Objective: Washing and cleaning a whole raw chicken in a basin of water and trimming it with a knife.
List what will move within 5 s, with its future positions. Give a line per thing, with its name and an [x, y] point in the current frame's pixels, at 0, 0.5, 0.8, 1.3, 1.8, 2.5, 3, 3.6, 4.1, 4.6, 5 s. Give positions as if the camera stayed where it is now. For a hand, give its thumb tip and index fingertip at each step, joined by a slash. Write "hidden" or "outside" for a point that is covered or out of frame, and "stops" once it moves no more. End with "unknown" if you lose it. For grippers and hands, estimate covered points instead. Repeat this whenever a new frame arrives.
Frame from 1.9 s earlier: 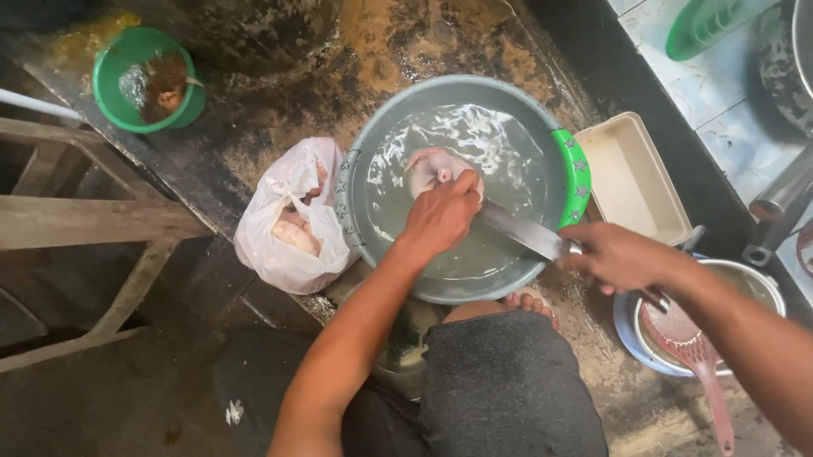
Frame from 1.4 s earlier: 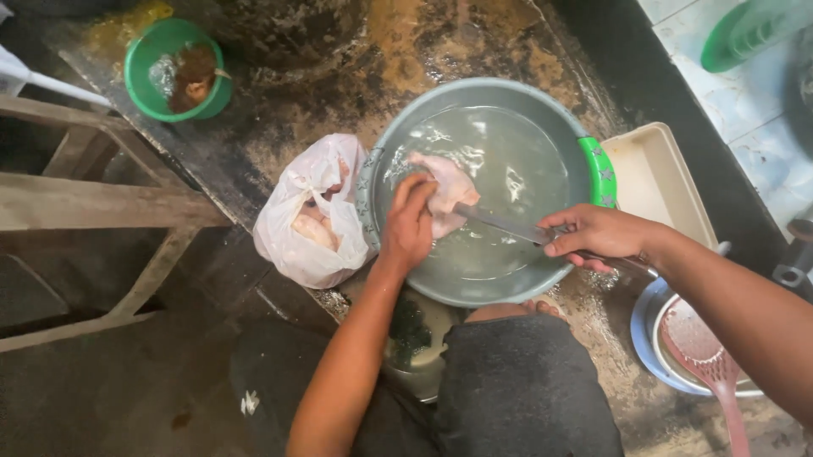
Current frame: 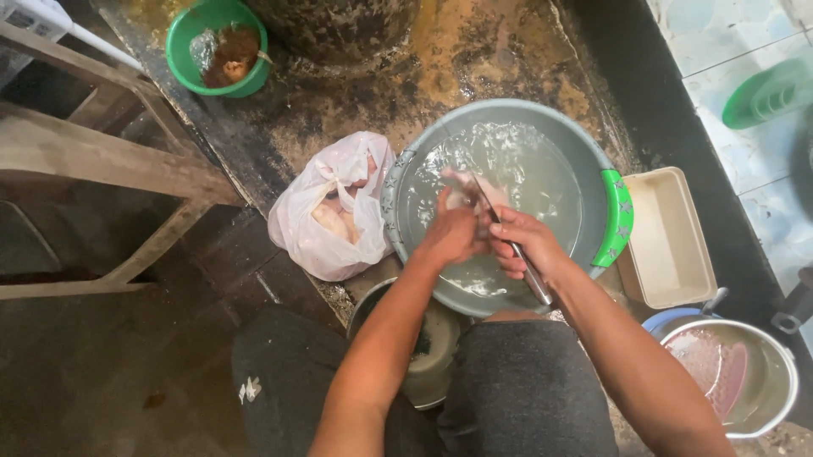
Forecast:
raw chicken: [473, 198] [490, 217] [496, 221] [497, 219] [503, 218] [473, 221] [451, 237] [447, 249] [440, 252] [449, 253] [452, 243]
large kitchen knife: [508, 236] [797, 152] outside hidden hidden hidden hidden hidden hidden hidden hidden
steel bowl with green scrubber: [417, 343] [417, 343] [417, 343] [417, 343] [417, 343] [417, 343] [417, 343] [417, 343] [391, 363] [221, 301] [221, 164]
left hand: [491, 249]/[481, 233] [485, 225]/[486, 208] [499, 226]/[491, 213] [479, 224]/[490, 199] [503, 222]/[497, 190] [458, 186]/[454, 175] [457, 222]/[439, 221] [370, 308]/[368, 298] [356, 401]/[360, 393] [191, 377]/[194, 374] [227, 214]/[232, 215]
right hand: [495, 223]/[490, 220] [807, 240]/[805, 159] outside outside outside [472, 186]/[472, 196] [454, 179]/[460, 190] [446, 196]/[444, 202] [437, 229]/[426, 208] [438, 211]/[438, 209] [439, 206]/[452, 191]

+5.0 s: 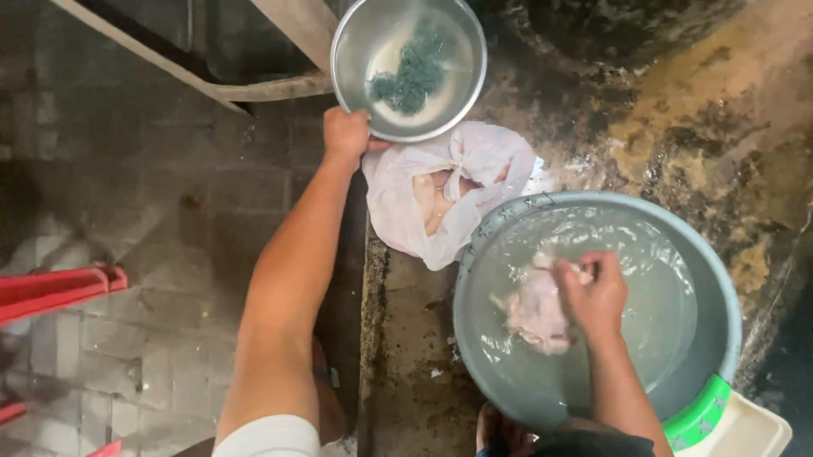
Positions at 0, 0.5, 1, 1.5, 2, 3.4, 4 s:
raw chicken: [540, 307] [527, 296] [538, 292] [566, 294] [570, 326] [543, 280] [521, 320]
steel bowl with green scrubber: [408, 66] [402, 59] [444, 94] stops
left hand: [368, 111]/[370, 114] [366, 103]/[310, 87] [548, 308]/[527, 249] [589, 301]/[560, 248] [574, 344]/[546, 268] [548, 320]/[530, 263] [518, 261]/[516, 262]
right hand: [558, 266]/[584, 262] [553, 257]/[562, 253] [571, 262]/[554, 262] [597, 260]/[610, 254] [575, 388]/[620, 326] [519, 307]/[554, 288] [531, 314]/[536, 289]

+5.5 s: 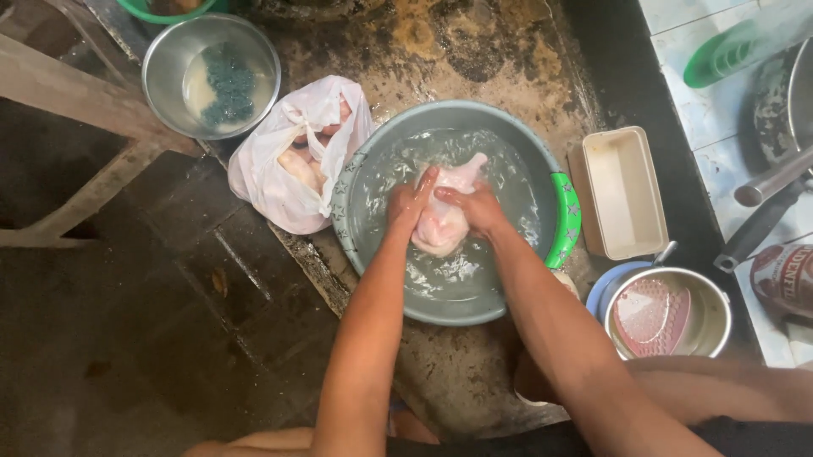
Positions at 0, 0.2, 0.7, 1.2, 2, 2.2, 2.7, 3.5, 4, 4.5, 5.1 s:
raw chicken: [445, 211] [446, 195] [438, 185] [435, 180] [433, 188] [434, 185] [428, 179] stops
left hand: [433, 172]/[420, 190] [418, 175]/[415, 174] [427, 220]/[419, 209] [424, 208]/[416, 203] stops
right hand: [433, 192]/[449, 185] [439, 186]/[452, 172] [456, 171]/[461, 162] [423, 211]/[424, 192] [472, 169]/[489, 156] [464, 171]/[465, 169] [424, 201]/[427, 195] [428, 200]/[425, 192] [425, 203]/[430, 197] [432, 197]/[442, 192] [427, 201]/[430, 193]

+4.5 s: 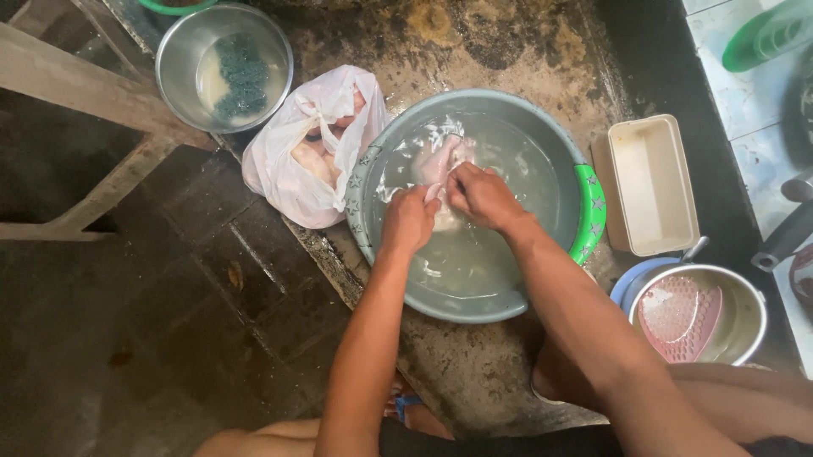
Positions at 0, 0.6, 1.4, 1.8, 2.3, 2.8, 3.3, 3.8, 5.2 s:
left hand: [436, 206]/[427, 203] [437, 206]/[429, 204] [436, 203]/[427, 192] [426, 181]/[426, 187] [426, 182]/[427, 184] [456, 201]/[453, 191] [428, 181]/[431, 192] [457, 201]/[458, 195] [444, 191]/[441, 192]
right hand: [446, 194]/[456, 188] [441, 198]/[444, 190] [483, 163]/[499, 154] [428, 219]/[439, 184] [454, 170]/[457, 187] [452, 177]/[455, 189] [466, 165]/[462, 170] [479, 156]/[471, 163] [470, 160]/[469, 173]

